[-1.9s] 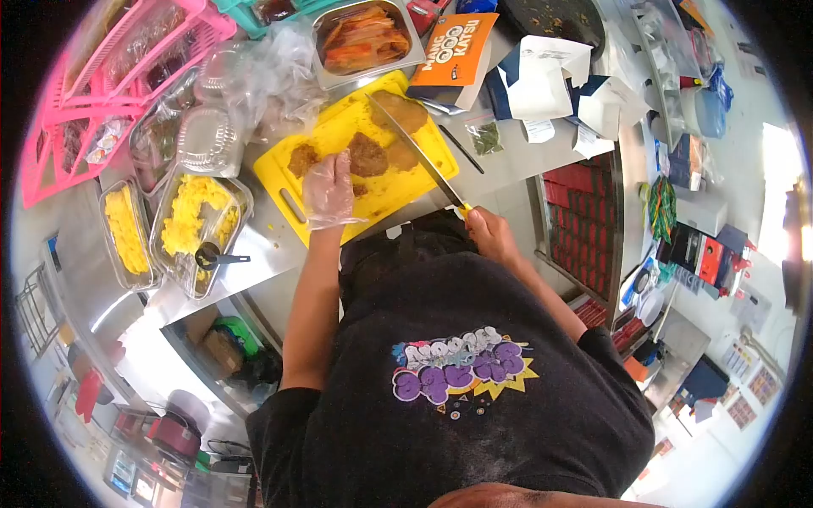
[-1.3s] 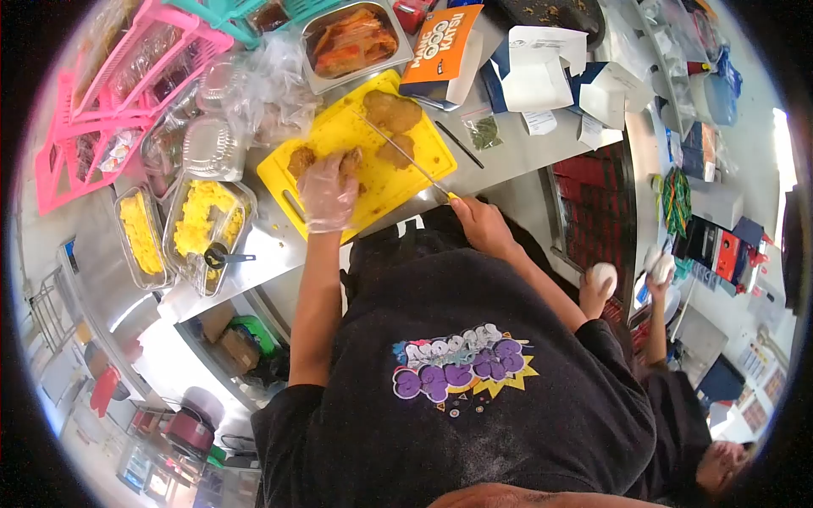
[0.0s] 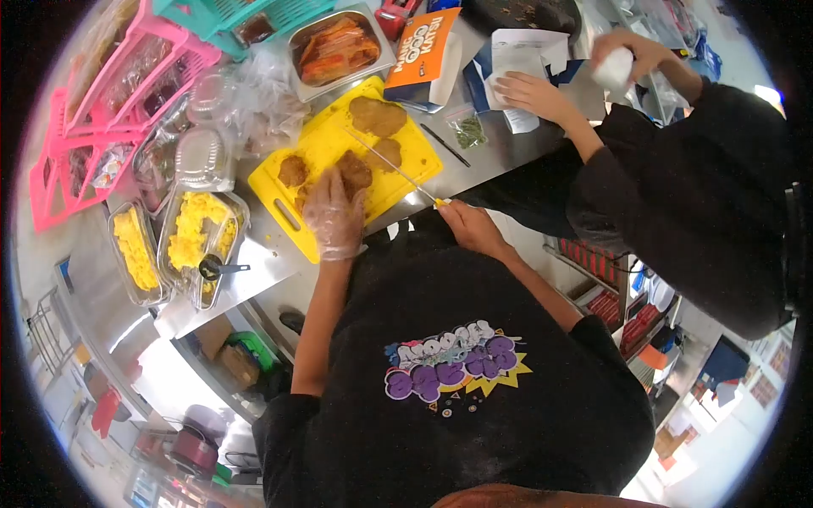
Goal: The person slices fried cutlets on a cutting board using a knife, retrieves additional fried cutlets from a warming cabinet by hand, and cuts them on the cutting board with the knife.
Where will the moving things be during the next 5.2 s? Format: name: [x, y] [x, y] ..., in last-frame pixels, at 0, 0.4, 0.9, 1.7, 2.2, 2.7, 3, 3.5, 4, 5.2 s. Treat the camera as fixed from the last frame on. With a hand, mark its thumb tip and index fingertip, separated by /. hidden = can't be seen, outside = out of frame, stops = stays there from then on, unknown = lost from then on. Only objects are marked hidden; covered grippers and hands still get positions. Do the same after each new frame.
knife with yellow handle: [404, 175] [378, 180] [371, 174] [382, 189] [376, 172] [400, 167] [401, 156] [409, 156] [410, 156] [434, 152]
dark brown fried cutlet: [352, 171] [350, 173] [343, 173] [346, 170] [347, 173] [327, 178] [331, 207] [358, 254] [356, 264] [362, 125]
left hand: [359, 194]/[334, 170] [363, 191]/[332, 171] [355, 187]/[328, 168] [357, 191]/[330, 168] [358, 185]/[329, 169] [335, 189]/[317, 174] [343, 219]/[296, 200] [374, 245]/[315, 224] [368, 232]/[313, 217] [377, 139]/[365, 107]
right hand: [443, 206]/[446, 215] [422, 213]/[432, 217] [398, 198]/[409, 199] [415, 211]/[427, 219] [430, 202]/[433, 212] [445, 201]/[446, 216] [449, 197]/[449, 211] [453, 196]/[453, 211] [451, 198]/[452, 212] [469, 198]/[466, 209]

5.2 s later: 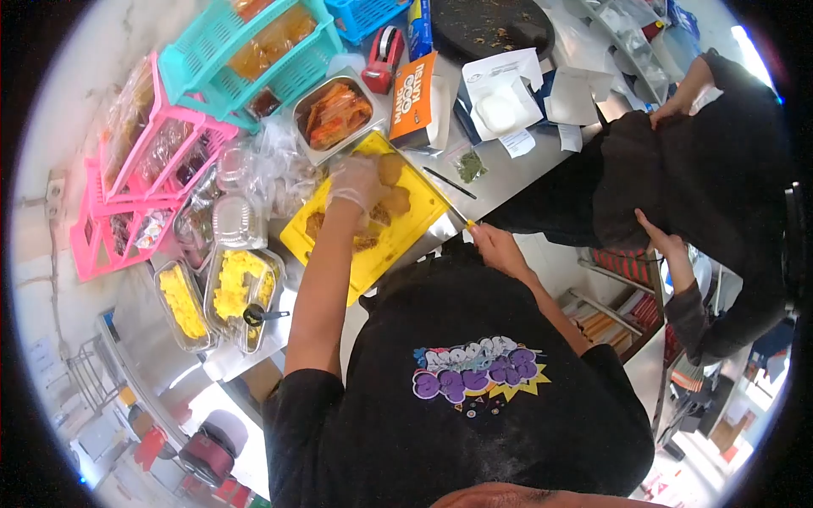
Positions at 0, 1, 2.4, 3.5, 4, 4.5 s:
knife with yellow handle: [436, 192] [419, 188] [430, 192] [414, 191] [418, 191] [393, 178]
dark brown fried cutlet: [370, 178] [376, 184] [339, 223] [377, 187] stops
left hand: [384, 188]/[369, 162] [389, 194]/[362, 179] [354, 236]/[307, 209] [379, 196]/[362, 184] stops
right hand: [473, 228]/[475, 238] [464, 211]/[475, 218] [467, 209]/[472, 220] [452, 212]/[463, 224] [460, 210]/[475, 213] [424, 187]/[436, 198]

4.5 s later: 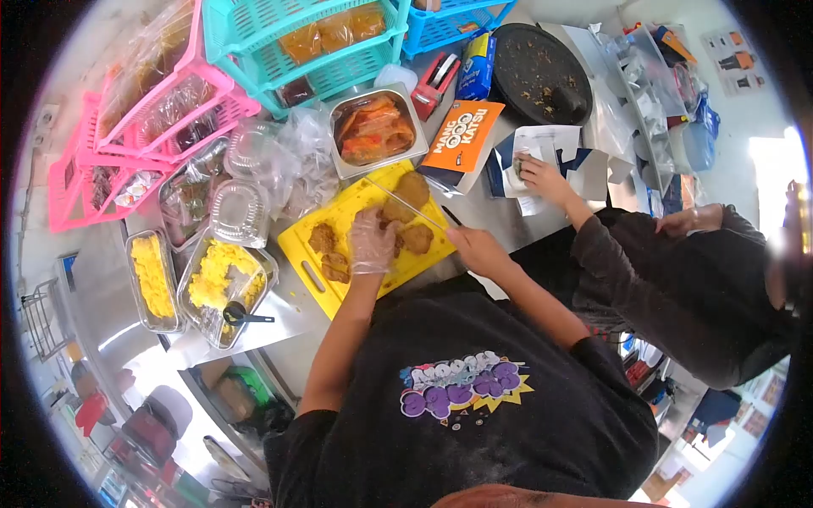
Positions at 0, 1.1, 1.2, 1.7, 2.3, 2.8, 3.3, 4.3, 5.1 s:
knife with yellow handle: [417, 212] [438, 223] [443, 224] [443, 240] [454, 235] [475, 242] [486, 245] [448, 232] [423, 217]
dark brown fried cutlet: [395, 212] [391, 218] [391, 217] [443, 273] [400, 217] [401, 205] [414, 189] stops
large oval fried cutlet: [412, 190] [412, 190] [412, 190] [412, 190] [412, 190] [412, 190] [401, 194] [379, 203] [385, 207]
left hand: [395, 224]/[380, 210] [399, 223]/[387, 212] [388, 224]/[383, 213] [449, 297]/[430, 266] [403, 234]/[394, 212] [401, 210]/[381, 211] [421, 196]/[413, 161] [385, 213]/[363, 200] [390, 220]/[371, 207]
right hand: [448, 232]/[451, 241] [483, 256]/[480, 264] [485, 262]/[481, 266] [476, 272]/[473, 276] [484, 271]/[481, 276] [500, 277]/[496, 287] [512, 282]/[506, 291] [483, 261]/[480, 270] [451, 240]/[461, 244]

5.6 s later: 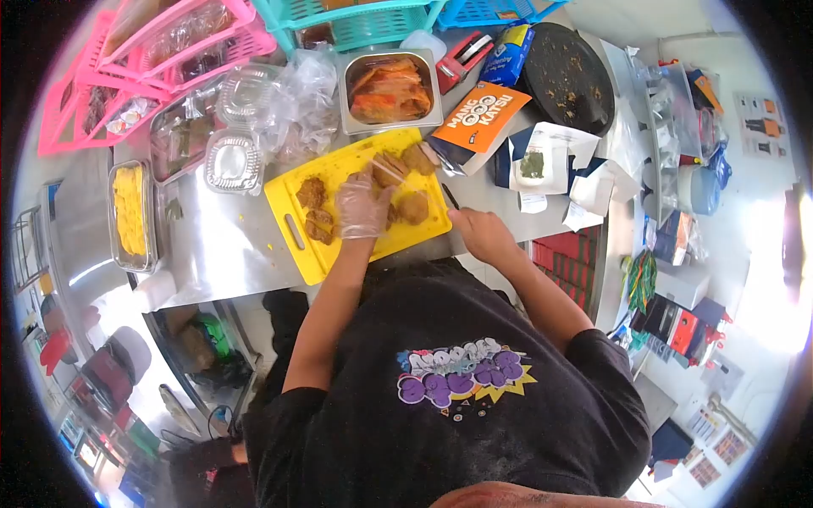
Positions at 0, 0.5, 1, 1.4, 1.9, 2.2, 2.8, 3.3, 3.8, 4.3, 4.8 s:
knife with yellow handle: [422, 189] [406, 182] [430, 193] [440, 197] [427, 213] [429, 214] [434, 215] [451, 225] [464, 231] [460, 230] [454, 227]
large oval fried cutlet: [387, 170] [385, 170] [383, 176] [385, 214] [409, 321] [424, 332] [440, 343] [362, 184] [391, 163] [429, 200] [496, 317]
left hand: [393, 189]/[368, 170] [394, 191]/[370, 180] [395, 184]/[377, 171] [398, 226]/[369, 195] [419, 306]/[372, 265] [424, 312]/[383, 272] [436, 312]/[401, 263] [369, 194]/[356, 170] [385, 172]/[377, 153] [421, 213]/[413, 185] [472, 337]/[459, 275]
right hand: [452, 223]/[455, 218] [433, 209]/[441, 208] [476, 228]/[474, 241] [474, 240]/[470, 252] [461, 252]/[457, 255] [461, 254]/[457, 258] [464, 257]/[459, 260] [473, 262]/[471, 272] [482, 270]/[474, 279] [479, 268]/[473, 277] [474, 266]/[469, 276]

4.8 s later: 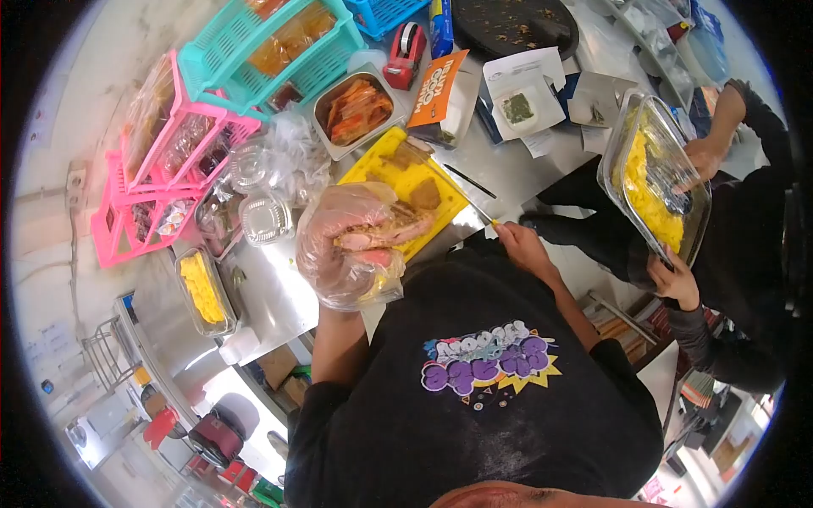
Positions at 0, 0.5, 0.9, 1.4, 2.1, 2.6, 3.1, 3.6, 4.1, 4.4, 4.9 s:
large oval fried cutlet: [385, 231] [390, 236] [394, 235] [396, 234] [389, 228] [386, 189] [394, 175] [386, 181] stops
fried cutlet half: [396, 215] [396, 215] [396, 215] [396, 215] [396, 215] [396, 215] [407, 209] [417, 202] [411, 201] [414, 211] [389, 224]
left hand: [405, 266]/[370, 214] [407, 269]/[371, 217] [413, 269]/[377, 219] [419, 268]/[380, 218] [412, 251]/[374, 213] [396, 199]/[374, 180] [416, 195]/[399, 175] [429, 204]/[422, 199] [421, 209]/[409, 192] [428, 211]/[417, 192] [388, 225]/[378, 207]

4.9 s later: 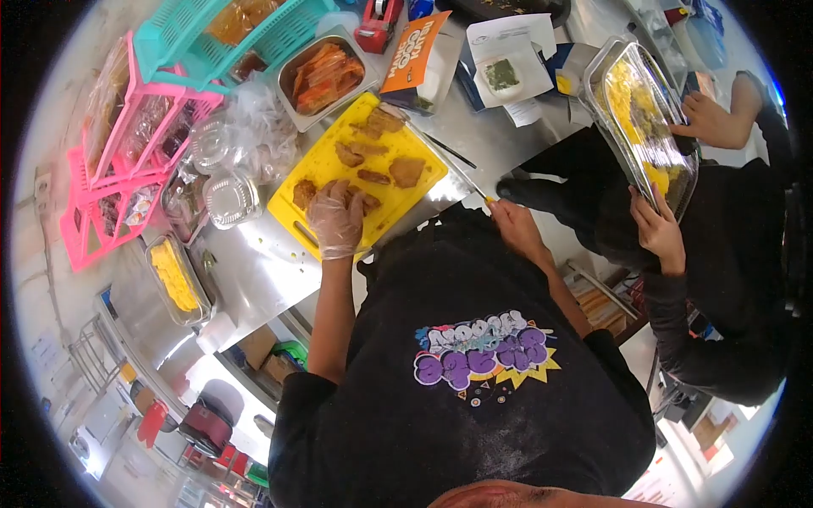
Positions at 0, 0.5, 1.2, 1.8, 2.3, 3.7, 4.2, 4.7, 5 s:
knife with yellow handle: [460, 174] [451, 174] [449, 175] [450, 174] [455, 167] [484, 175] stops
left hand: [360, 199]/[348, 180] [369, 200]/[360, 193] [363, 195]/[339, 179] [364, 205]/[335, 189] [356, 163]/[337, 147] [419, 109]/[379, 94] [403, 113]/[377, 100] [426, 130]/[394, 107] [417, 111]/[392, 92]
right hand: [493, 203]/[497, 216] [487, 201]/[494, 215] [483, 204]/[491, 217] [485, 203]/[490, 216] [490, 204]/[493, 214] [513, 210]/[510, 220] stops

